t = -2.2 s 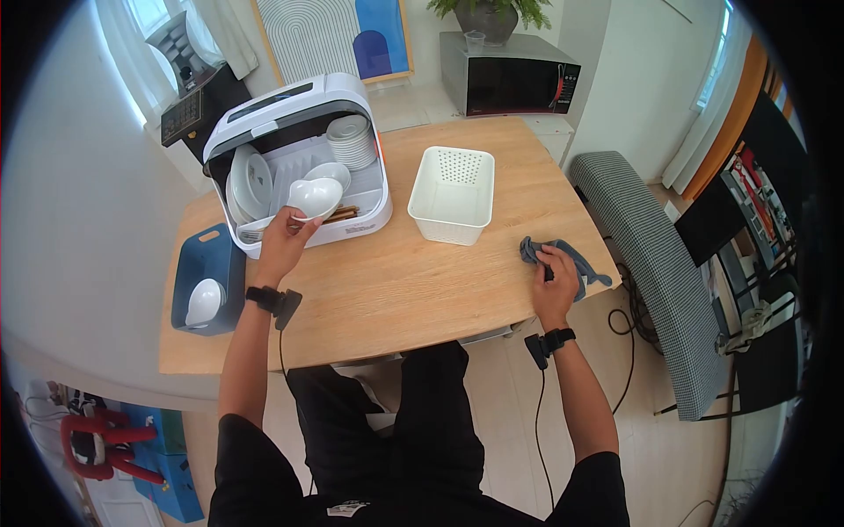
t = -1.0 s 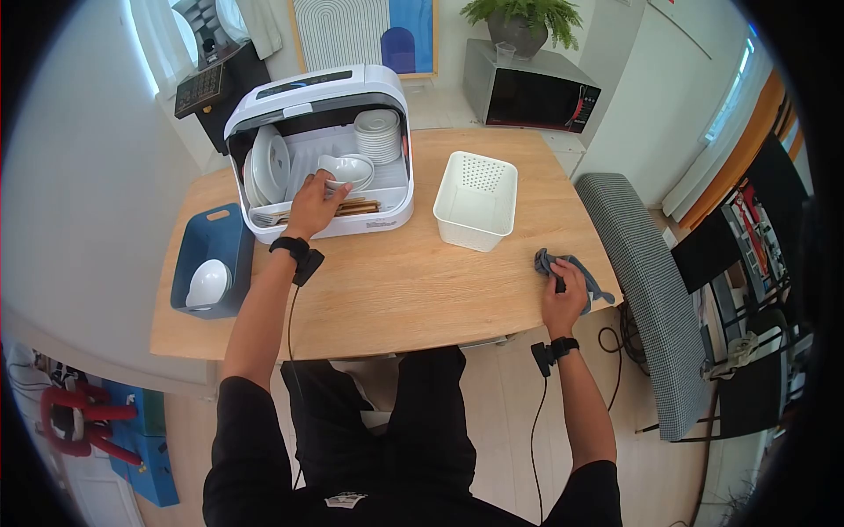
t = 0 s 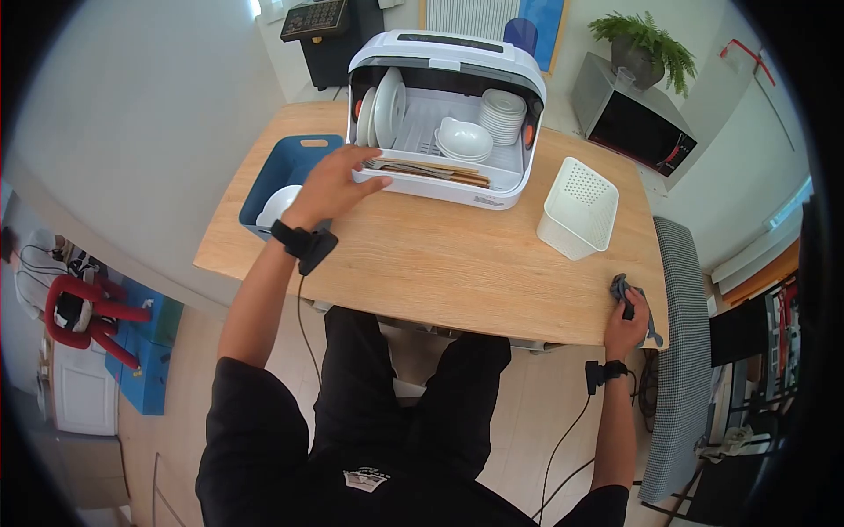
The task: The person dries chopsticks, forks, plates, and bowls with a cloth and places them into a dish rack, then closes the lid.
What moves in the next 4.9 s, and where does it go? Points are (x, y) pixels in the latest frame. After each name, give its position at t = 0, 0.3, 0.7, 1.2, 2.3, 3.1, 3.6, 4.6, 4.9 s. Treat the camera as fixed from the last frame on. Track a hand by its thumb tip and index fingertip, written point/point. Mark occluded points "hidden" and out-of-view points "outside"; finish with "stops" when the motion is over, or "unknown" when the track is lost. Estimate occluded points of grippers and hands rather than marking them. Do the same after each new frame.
white bowl with tab handle: (278, 207) (278, 207) (295, 204) (298, 203) (400, 263) (392, 257) (387, 260) (430, 312) (428, 323)
gray drying cloth: (629, 296) (628, 295) (628, 296) (628, 296) hidden (632, 298) (630, 298) (457, 289) (464, 291)
left hand: (389, 184)/(380, 155) (317, 194)/(297, 163) (305, 221)/(290, 182) (302, 222)/(295, 185) (399, 292)/(407, 241) (385, 295)/(377, 239) (355, 283)/(361, 270) (399, 325)/(409, 316) (395, 334)/(407, 326)

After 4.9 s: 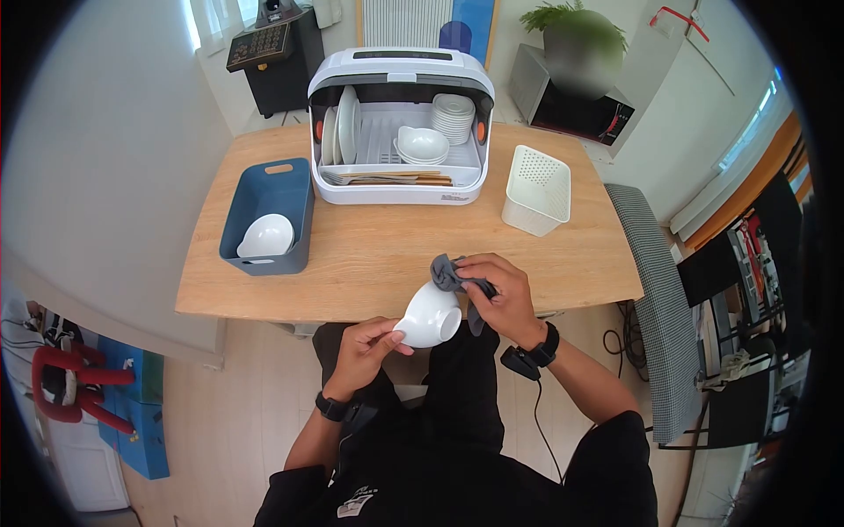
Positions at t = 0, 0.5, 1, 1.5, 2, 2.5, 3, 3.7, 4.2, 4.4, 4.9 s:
white bowl with tab handle: (430, 316) (426, 311) (418, 302) (417, 299) (425, 320) (401, 294) (408, 299) (414, 302) (434, 333) (440, 336) (427, 311)
gray drying cloth: (458, 279) (469, 276) (472, 285) (438, 316) (463, 292) (457, 306) (448, 316) (465, 307) (450, 306) (458, 293) (472, 284)
left hand: (401, 333)/(410, 323) (387, 328)/(405, 319) (377, 316)/(396, 305) (411, 322)/(416, 312) (394, 325)/(407, 320) (374, 306)/(387, 296) (384, 314)/(396, 308) (385, 313)/(397, 309) (416, 328)/(424, 323) (411, 330)/(422, 327) (377, 310)/(397, 316)
right hand: (468, 287)/(462, 275) (474, 281)/(471, 258) (474, 290)/(471, 264) (452, 322)/(436, 302) (468, 295)/(460, 272) (462, 311)/(453, 287) (458, 323)/(444, 303) (474, 309)/(462, 291) (464, 312)/(450, 292) (468, 302)/(454, 283) (475, 292)/(469, 269)

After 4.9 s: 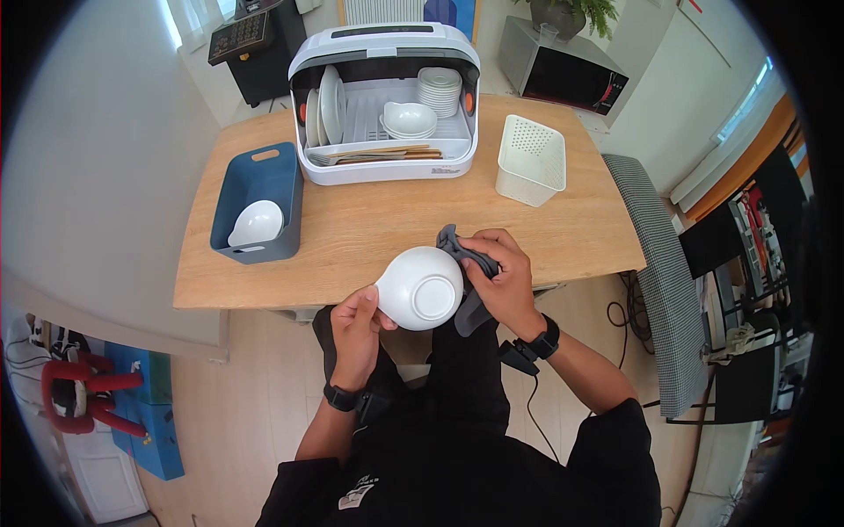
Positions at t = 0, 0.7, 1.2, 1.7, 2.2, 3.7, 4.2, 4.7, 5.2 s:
white bowl with tab handle: (419, 287) (427, 308) (408, 287) (411, 286) (403, 272) (408, 315) (417, 326) (424, 313) (420, 307)
gray drying cloth: (466, 257) (452, 271) (455, 274) (457, 274) (453, 282) (460, 312) (448, 328) (455, 319) (457, 338)
left hand: (368, 289)/(389, 294) (392, 297)/(406, 301) (358, 283)/(377, 284) (364, 283)/(382, 281) (373, 283)/(385, 281) (373, 290)/(375, 285) (389, 282)/(401, 291) (429, 306)/(428, 275) (429, 317)/(417, 270)
right hand: (469, 265)/(461, 242) (459, 279)/(452, 264) (460, 273)/(461, 256) (461, 274)/(463, 256) (457, 286)/(458, 268) (456, 306)/(452, 286) (429, 327)/(420, 312) (445, 306)/(437, 292) (442, 325)/(434, 313)

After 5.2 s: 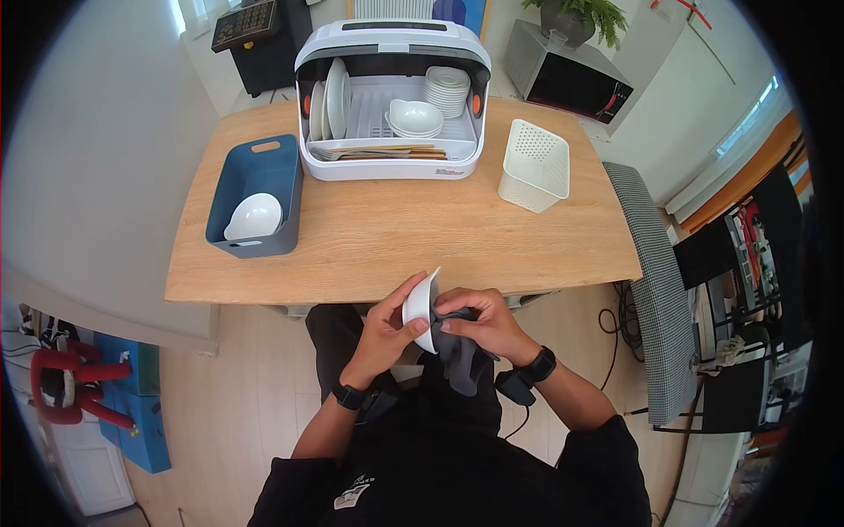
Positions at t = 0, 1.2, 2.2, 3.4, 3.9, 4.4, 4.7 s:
white bowl with tab handle: (422, 311) (410, 327) (426, 333) (431, 338) stops
gray drying cloth: (458, 343) (427, 323) (448, 356) (462, 356) (465, 344) (465, 370) (466, 371)
left hand: (432, 321)/(420, 272) (390, 338)/(402, 291) (436, 347)/(426, 299) (434, 344)/(427, 303) (436, 344)/(434, 309) (442, 356)/(430, 304) (444, 360)/(432, 306)
right hand: (443, 329)/(436, 317) (448, 327)/(434, 324) (448, 352)/(440, 347) (449, 355)/(443, 344) (454, 339)/(449, 331) (448, 361)/(441, 350) (454, 355)/(447, 343)

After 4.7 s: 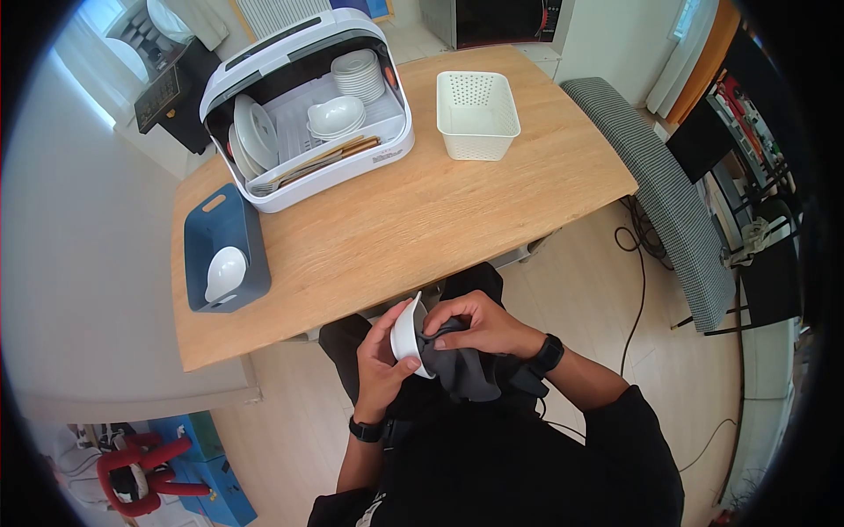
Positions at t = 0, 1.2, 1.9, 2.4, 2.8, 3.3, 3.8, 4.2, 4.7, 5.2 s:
white bowl with tab handle: (413, 337) (412, 337) (412, 330) (409, 340) (391, 337) (383, 337) (367, 326) (370, 268) (360, 249) (368, 249)
gray drying cloth: (456, 360) (441, 320) (458, 357) (516, 258) (599, 154) (555, 174) (564, 154) stops
left hand: (422, 359)/(402, 303) (416, 357)/(399, 303) (425, 358)/(400, 297) (408, 366)/(387, 305) (381, 365)/(369, 301) (360, 359)/(363, 307) (334, 336)/(340, 294) (383, 288)/(333, 239) (378, 278)/(331, 242) (341, 272)/(334, 265)
right hand: (439, 347)/(427, 336) (440, 315)/(432, 304) (438, 337)/(429, 327) (540, 218)/(538, 203) (606, 160)/(608, 145) (558, 182)/(551, 169) (560, 160)/(555, 148) stops

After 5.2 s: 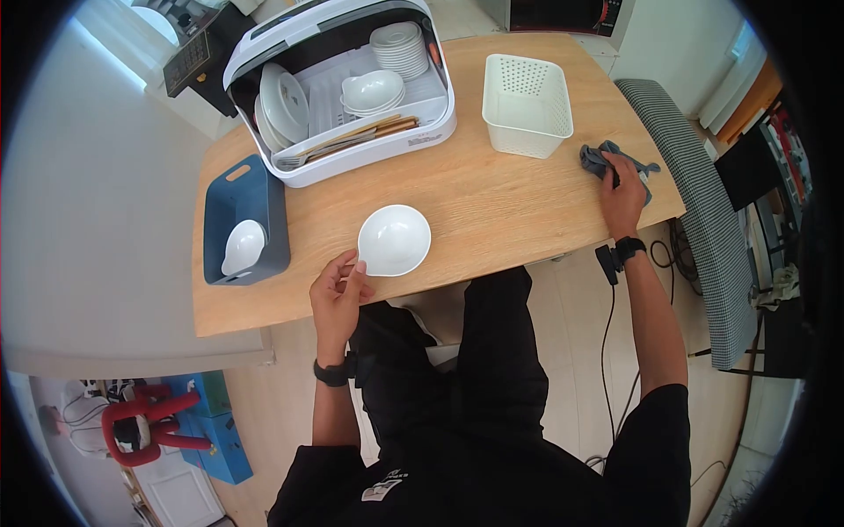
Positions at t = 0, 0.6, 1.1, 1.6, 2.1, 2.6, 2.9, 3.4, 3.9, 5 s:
white bowl with tab handle: (393, 240) (392, 237) (377, 164) (358, 99) (360, 85) (368, 86) stops
left hand: (361, 263)/(355, 252) (366, 255)/(372, 280) (344, 186)/(356, 212) (336, 112)/(348, 131) (340, 98)/(352, 113) (352, 97)/(361, 111) (357, 99)/(365, 113) (347, 146)/(338, 169) (222, 248)/(214, 254) (212, 248)/(210, 242)

